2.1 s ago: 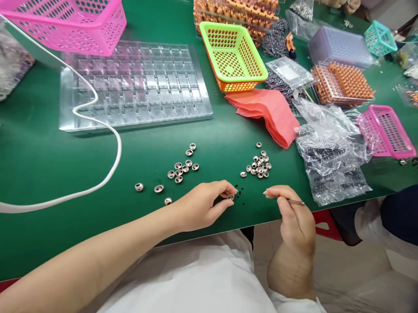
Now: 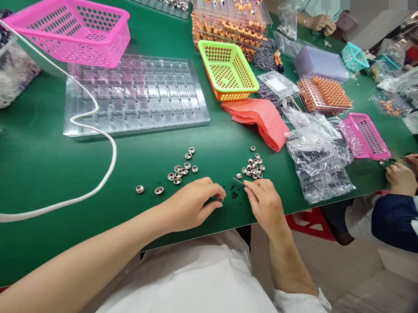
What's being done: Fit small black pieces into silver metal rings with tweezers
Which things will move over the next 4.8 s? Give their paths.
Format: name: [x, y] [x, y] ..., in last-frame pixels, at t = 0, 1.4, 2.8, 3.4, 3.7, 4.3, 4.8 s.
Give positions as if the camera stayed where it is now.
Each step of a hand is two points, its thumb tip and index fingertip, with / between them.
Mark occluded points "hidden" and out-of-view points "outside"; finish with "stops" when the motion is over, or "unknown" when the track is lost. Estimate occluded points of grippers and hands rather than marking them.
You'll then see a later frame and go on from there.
metal tweezers: [240, 183] [243, 202] [237, 206] [239, 193] [248, 196] [237, 201] [262, 201]
silver metal ring: [220, 199] hidden [225, 213] [226, 208] [224, 220] [223, 209] [223, 199]
left hand: [219, 201]/[223, 202] [222, 219]/[221, 222] [226, 215]/[226, 214] [226, 210]/[229, 209] [224, 219]/[222, 220] [229, 222]/[229, 222] [224, 201]/[226, 199]
right hand: [249, 188]/[242, 182] [250, 211]/[245, 206] [249, 207]/[240, 206] [251, 196]/[241, 194] [257, 204]/[250, 200] [241, 207]/[236, 203] [259, 205]/[261, 203]

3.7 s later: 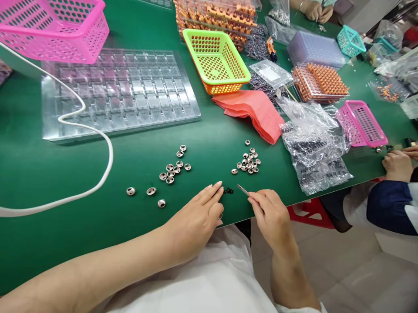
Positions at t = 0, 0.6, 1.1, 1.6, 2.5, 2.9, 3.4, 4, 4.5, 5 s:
metal tweezers: [244, 191] [233, 196] [258, 195] [254, 201] [258, 197] [257, 196] [254, 197] [251, 199] [256, 203] [250, 208]
silver metal ring: [220, 217] [219, 205] [218, 196] [215, 189] stops
left hand: [220, 215]/[219, 217] [226, 218]/[226, 218] [219, 198]/[221, 196] [216, 191]/[220, 186] [215, 189]/[218, 183] [216, 191]/[215, 186] [218, 192]/[213, 190] stops
right hand: [253, 199]/[246, 195] [237, 202]/[233, 198] [255, 199]/[256, 197] [248, 202]/[246, 198] [239, 191]/[239, 188] [238, 191]/[240, 187] [234, 191]/[236, 188] [233, 191]/[233, 188] [235, 195]/[237, 193] [228, 200]/[229, 197]

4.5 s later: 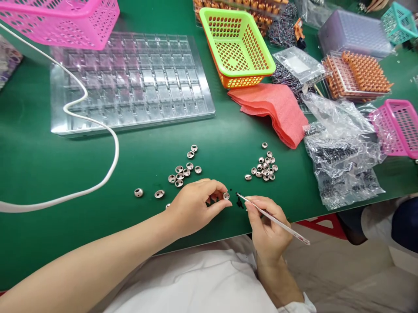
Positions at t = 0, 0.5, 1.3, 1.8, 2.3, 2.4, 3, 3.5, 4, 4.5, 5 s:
metal tweezers: [273, 218] [266, 225] [259, 233] [255, 223] [270, 214] [270, 214] [277, 214] [274, 207] [274, 205] [264, 206] [261, 206]
silver metal ring: [226, 196] [226, 197] [227, 197] [223, 178] [223, 178] [223, 178] [224, 179] [223, 178] [222, 186] [218, 189] [219, 186]
left hand: [228, 200]/[225, 196] [231, 200]/[225, 198] [231, 197]/[226, 197] [225, 195]/[224, 198] [220, 190]/[233, 185] [220, 189]/[233, 185] [220, 180]/[226, 175] [221, 178]/[223, 178] [221, 188]/[224, 185] [219, 190]/[222, 190] [221, 189]/[225, 184]
right hand: [248, 205]/[252, 204] [240, 211]/[242, 210] [235, 211]/[236, 211] [236, 205]/[236, 205] [247, 200]/[250, 200] [248, 201]/[250, 201] [255, 203]/[257, 202] [254, 201]/[256, 197] [253, 202]/[254, 196] [245, 198]/[245, 194] [244, 200]/[239, 201]

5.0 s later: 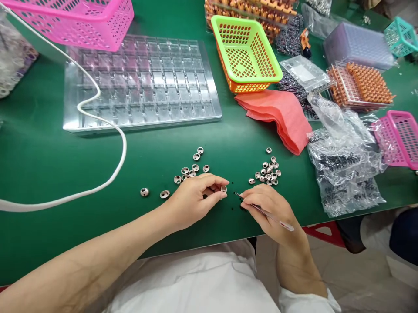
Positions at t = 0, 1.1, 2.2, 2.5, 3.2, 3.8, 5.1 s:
metal tweezers: [265, 211] [264, 205] [272, 220] [268, 220] [268, 219] [268, 219] [263, 230]
silver metal ring: [223, 189] [224, 192] [226, 196] [227, 199] stops
left hand: [226, 192]/[229, 187] [227, 196]/[226, 194] [226, 199]/[226, 198] [228, 202]/[228, 202] [227, 204]/[236, 201] [227, 204]/[235, 198] [227, 201]/[231, 197]
right hand: [247, 204]/[244, 205] [245, 200]/[244, 202] [244, 208]/[247, 209] [241, 209]/[243, 209] stops

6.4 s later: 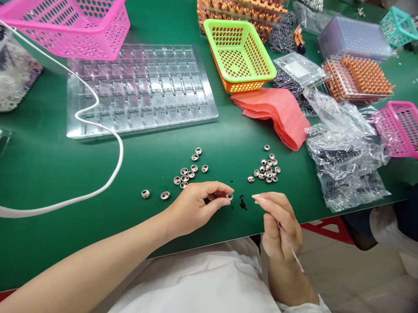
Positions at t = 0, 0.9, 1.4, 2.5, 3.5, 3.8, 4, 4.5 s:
metal tweezers: [287, 242] [250, 238] [251, 243] [250, 236] [307, 221] [310, 218] [317, 221] [283, 207]
silver metal ring: [229, 197] [234, 211] [235, 213] [233, 209] [201, 186] [192, 180] stops
silver metal ring: [251, 179] [251, 179] [251, 179] [251, 179] [251, 179] [250, 178] [248, 178] [224, 192]
left hand: [227, 199]/[233, 196] [230, 209]/[240, 209] [229, 212]/[240, 213] [231, 212]/[238, 214] [214, 184]/[220, 174] [250, 182]/[250, 177] [249, 180]/[250, 179] [226, 195]/[226, 191]
right hand: [266, 217]/[259, 205] [243, 221]/[233, 218] [246, 229]/[233, 224] [241, 221]/[232, 220] [285, 207]/[284, 202] [300, 209]/[286, 206] [313, 216]/[292, 209] [272, 204]/[265, 194]

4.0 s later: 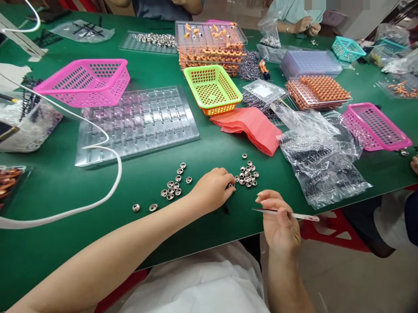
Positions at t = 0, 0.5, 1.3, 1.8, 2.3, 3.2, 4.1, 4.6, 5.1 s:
metal tweezers: [285, 214] [257, 205] [254, 204] [254, 206] [254, 208] [243, 216] [254, 207] [256, 209] [244, 220]
silver metal ring: [231, 185] [205, 199] [209, 203] [206, 203] [208, 203] [209, 204] [207, 198] [206, 199] [210, 202]
left hand: [232, 187]/[233, 186] [207, 201]/[209, 198] [211, 207]/[214, 201] [210, 206]/[211, 204] [211, 207]/[213, 205] [211, 204]/[212, 206] [211, 202]/[211, 199] [210, 202]/[211, 200] [210, 205]/[213, 202]
right hand: [283, 210]/[264, 206] [247, 204]/[242, 196] [241, 205]/[243, 199] [240, 208]/[240, 202] [240, 209]/[240, 203] [229, 216]/[227, 210] [242, 207]/[239, 204] [242, 209]/[240, 205] [230, 216]/[225, 210]

